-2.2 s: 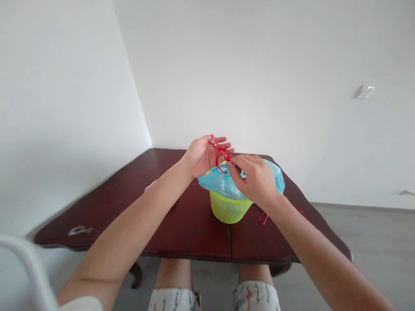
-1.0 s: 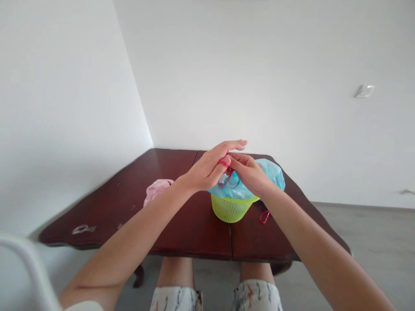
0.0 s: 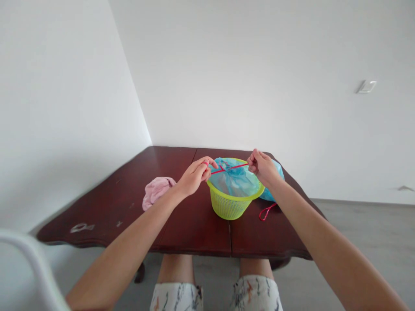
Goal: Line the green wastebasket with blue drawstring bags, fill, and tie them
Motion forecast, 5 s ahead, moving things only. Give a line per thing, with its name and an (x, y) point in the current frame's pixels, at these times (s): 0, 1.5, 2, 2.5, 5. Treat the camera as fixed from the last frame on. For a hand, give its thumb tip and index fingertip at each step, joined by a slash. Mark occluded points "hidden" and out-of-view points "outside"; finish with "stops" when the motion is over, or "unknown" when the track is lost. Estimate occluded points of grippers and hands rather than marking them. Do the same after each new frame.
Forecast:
blue drawstring bag with pale contents: (233, 181) (236, 174) (249, 127) (229, 147) (230, 157)
pink cloth: (158, 192) (158, 192) (158, 192) (158, 192) (239, 205)
left hand: (210, 162)/(216, 170) (203, 209)/(201, 195) (217, 211)/(208, 189) (196, 212)/(194, 197) (216, 205)/(201, 198)
right hand: (252, 145)/(252, 160) (235, 150)/(234, 150) (274, 71)/(261, 74) (236, 126)/(237, 127) (239, 202)/(237, 199)

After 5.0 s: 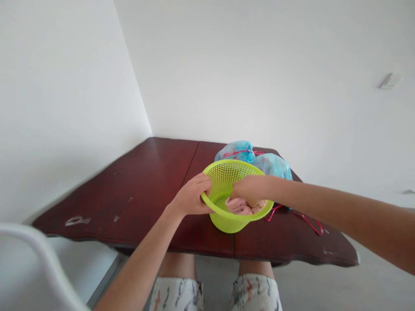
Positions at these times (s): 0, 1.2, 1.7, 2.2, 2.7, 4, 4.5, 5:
pink cloth: (244, 206) hidden hidden (237, 192) (278, 177) (149, 225) (156, 186) (162, 184)
green perforated wastebasket: (235, 195) (235, 198) (236, 200) (240, 202) (238, 197) stops
left hand: (221, 207)/(204, 198) (224, 207)/(207, 202) (222, 206)/(206, 203) (224, 211)/(221, 194) (222, 205)/(221, 184) (148, 225)/(158, 204) (159, 198)/(156, 177) (171, 191)/(152, 175)

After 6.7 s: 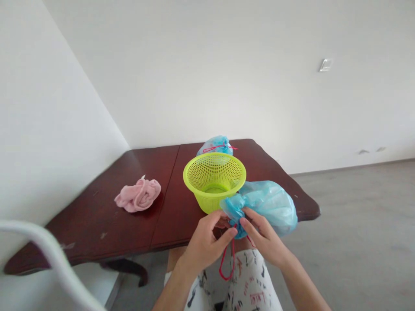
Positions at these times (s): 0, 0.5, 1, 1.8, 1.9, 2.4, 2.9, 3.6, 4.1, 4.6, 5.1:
blue drawstring bag: (266, 208) (257, 211) (252, 218) (236, 226) (238, 226) (240, 225) (245, 226) (236, 231) (216, 252) (241, 260) (246, 271)
left hand: (237, 230)/(235, 222) (223, 222)/(221, 224) (222, 235)/(213, 224) (219, 254)/(222, 241) (228, 268)/(232, 265) (235, 288)/(249, 278) (235, 244)/(229, 235) (192, 209)/(189, 213) (179, 209)/(179, 214) (207, 236)/(208, 217) (244, 275)/(242, 277)
right hand: (239, 220)/(236, 223) (250, 217)/(253, 212) (237, 218)/(240, 230) (253, 216)/(249, 228) (249, 215)/(246, 228) (247, 207)/(244, 217) (248, 218)/(243, 221) (255, 206)/(258, 201) (276, 202)/(277, 195) (280, 199)/(284, 199) (270, 208)/(271, 211)

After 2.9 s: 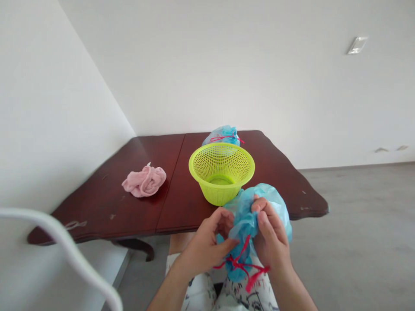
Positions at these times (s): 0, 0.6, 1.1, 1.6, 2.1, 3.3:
blue drawstring bag: (253, 220) (242, 225) (222, 244) (248, 255) (252, 265) (232, 272)
left hand: (241, 238)/(235, 227) (198, 199)/(195, 203) (184, 198)/(184, 203) (212, 227)/(213, 208) (247, 267)/(245, 267) (219, 209)/(218, 217)
right hand: (258, 213)/(251, 215) (264, 201)/(268, 196) (288, 198)/(290, 191) (297, 197)/(301, 197) (285, 205)/(284, 208) (251, 294)/(238, 249)

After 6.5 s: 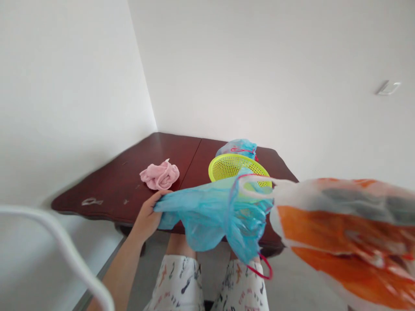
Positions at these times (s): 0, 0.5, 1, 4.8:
blue drawstring bag: (217, 214) (172, 210) (165, 206) (278, 179)
orange and white plastic bag: hidden (229, 115) (191, 156) (194, 160)
left hand: (169, 208)/(173, 197) (146, 200)/(145, 200) (154, 205)/(138, 192) (208, 155)/(207, 152)

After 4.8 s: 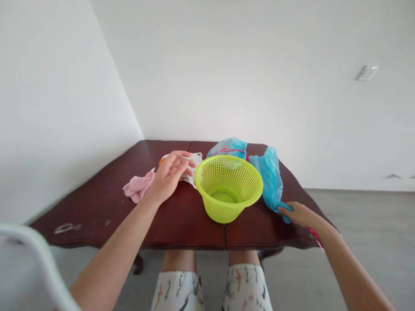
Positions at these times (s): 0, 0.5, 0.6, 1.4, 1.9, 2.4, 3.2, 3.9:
blue drawstring bag with pale contents: (228, 149) (228, 149) (228, 149) (226, 148) (276, 123) hidden (223, 301) (223, 289)
blue drawstring bag: (269, 179) (263, 205) (265, 188) stops
left hand: (189, 163)/(190, 159) (170, 190)/(170, 190) (171, 190)/(171, 191) (169, 192)/(172, 194) (171, 191)/(172, 193) (179, 190)/(186, 192) (238, 251)/(233, 248) (212, 241)/(203, 246)
right hand: (278, 211)/(285, 218) (253, 198)/(249, 182) (256, 193)/(253, 180) (236, 141)/(238, 143) (294, 76)/(302, 68) (399, 139)/outside (236, 262)/(235, 224) (236, 244)/(237, 252)

